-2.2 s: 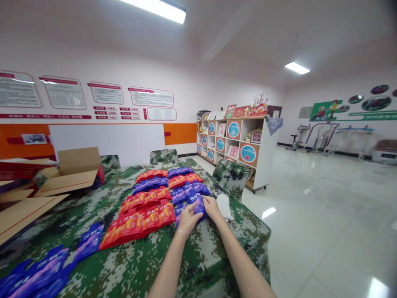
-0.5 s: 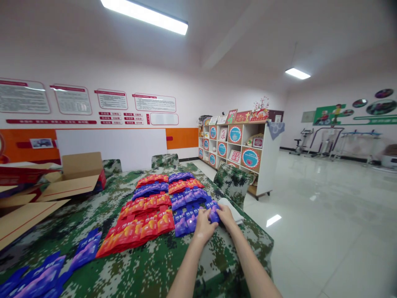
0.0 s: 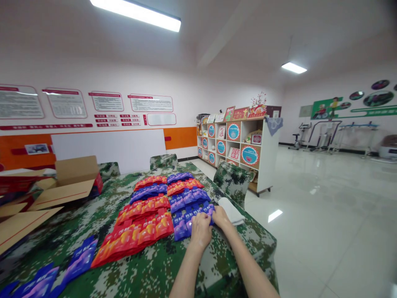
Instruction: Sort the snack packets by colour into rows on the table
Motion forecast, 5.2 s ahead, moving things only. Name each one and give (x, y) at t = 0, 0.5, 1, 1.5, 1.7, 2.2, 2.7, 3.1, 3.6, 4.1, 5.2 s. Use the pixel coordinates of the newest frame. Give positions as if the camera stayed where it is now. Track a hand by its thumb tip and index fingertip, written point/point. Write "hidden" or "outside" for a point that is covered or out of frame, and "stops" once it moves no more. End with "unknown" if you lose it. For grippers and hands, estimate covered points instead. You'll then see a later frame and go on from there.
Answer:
purple snack packet: (82, 257) (82, 257) (82, 257) (82, 257) (82, 257) (82, 257) (82, 257) (77, 257) (75, 256) (107, 226) (183, 225)
left hand: (211, 228)/(212, 223) (209, 224)/(212, 222) (209, 224)/(212, 223) (211, 226)/(212, 222) (211, 226)/(212, 222) (210, 226)/(211, 222) (166, 220)/(166, 209) (48, 281)/(49, 264) (45, 290)/(48, 278) (103, 245)/(101, 227) (181, 236)/(183, 225)

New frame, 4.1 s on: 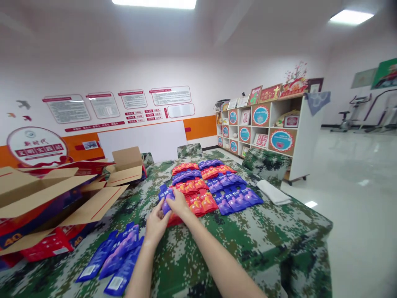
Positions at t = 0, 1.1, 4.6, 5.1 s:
purple snack packet: (166, 199) (227, 203) (227, 205) hidden
purple snack packet: (122, 250) (122, 250) (191, 200) (238, 197)
left hand: (171, 211)/(165, 199) (230, 211)/(229, 203) (198, 212)/(185, 195) (247, 209)/(240, 196)
right hand: (168, 199)/(170, 189) (234, 204)/(231, 202) (198, 199)/(195, 191) (245, 194)/(242, 190)

